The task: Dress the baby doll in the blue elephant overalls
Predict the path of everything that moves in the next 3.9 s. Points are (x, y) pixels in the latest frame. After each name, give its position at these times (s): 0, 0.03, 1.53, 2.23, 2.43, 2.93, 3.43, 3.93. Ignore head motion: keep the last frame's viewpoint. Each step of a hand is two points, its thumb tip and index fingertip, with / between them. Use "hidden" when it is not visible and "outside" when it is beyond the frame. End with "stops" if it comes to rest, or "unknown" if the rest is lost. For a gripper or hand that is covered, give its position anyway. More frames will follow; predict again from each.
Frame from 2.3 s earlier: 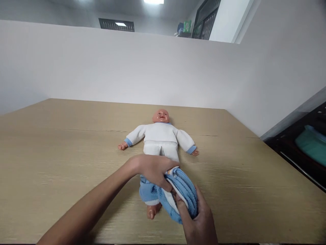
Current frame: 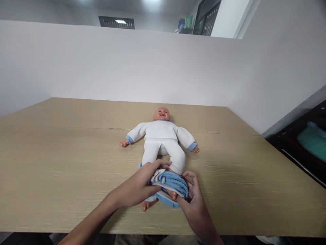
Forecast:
blue elephant overalls: (168, 186) (168, 186) (163, 166) (160, 157) (160, 160) (159, 164) (158, 163) (159, 156)
left hand: (160, 187)/(172, 166) (160, 186)/(171, 167) (154, 147)/(151, 144) (155, 131)/(149, 135) (150, 137)/(150, 140) (144, 144)/(147, 141) (144, 141)/(148, 138) (147, 133)/(149, 133)
right hand: (173, 192)/(182, 177) (174, 192)/(183, 175) (176, 142)/(174, 147) (174, 137)/(176, 140) (176, 141)/(176, 144) (175, 145)/(172, 146) (175, 143)/(173, 142) (177, 134)/(176, 136)

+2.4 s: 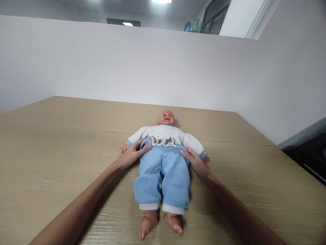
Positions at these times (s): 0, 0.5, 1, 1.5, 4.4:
left hand: (153, 145)/(152, 147) (146, 152)/(149, 148) (146, 148)/(150, 145) (149, 140)/(151, 140) (146, 140)/(153, 139)
right hand: (181, 150)/(182, 153) (181, 155)/(177, 155) (181, 153)/(179, 152) (183, 142)/(182, 144) (188, 154)/(188, 153)

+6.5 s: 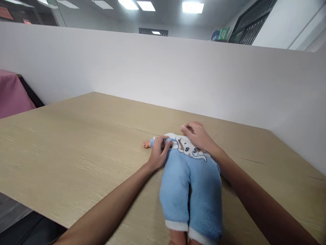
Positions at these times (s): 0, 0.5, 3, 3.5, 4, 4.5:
right hand: (182, 128)/(182, 131) (167, 139)/(164, 136) (191, 140)/(192, 142) (191, 140)/(192, 140) (191, 144)/(196, 146) (221, 168)/(224, 158)

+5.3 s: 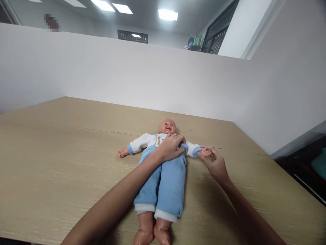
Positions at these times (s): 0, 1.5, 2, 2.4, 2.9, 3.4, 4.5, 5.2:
left hand: (183, 148)/(185, 145) (177, 138)/(176, 139) (175, 136)/(174, 136) (176, 140)/(176, 137) (177, 139)/(175, 138) (157, 138)/(156, 137) (146, 145)/(145, 147) (187, 157)/(189, 145)
right hand: (198, 154)/(200, 149) (185, 141)/(183, 143) (182, 135)/(178, 140) (185, 146)/(183, 147) (198, 159)/(198, 153) (197, 156)/(197, 148) (184, 155)/(184, 151) (191, 157)/(196, 147)

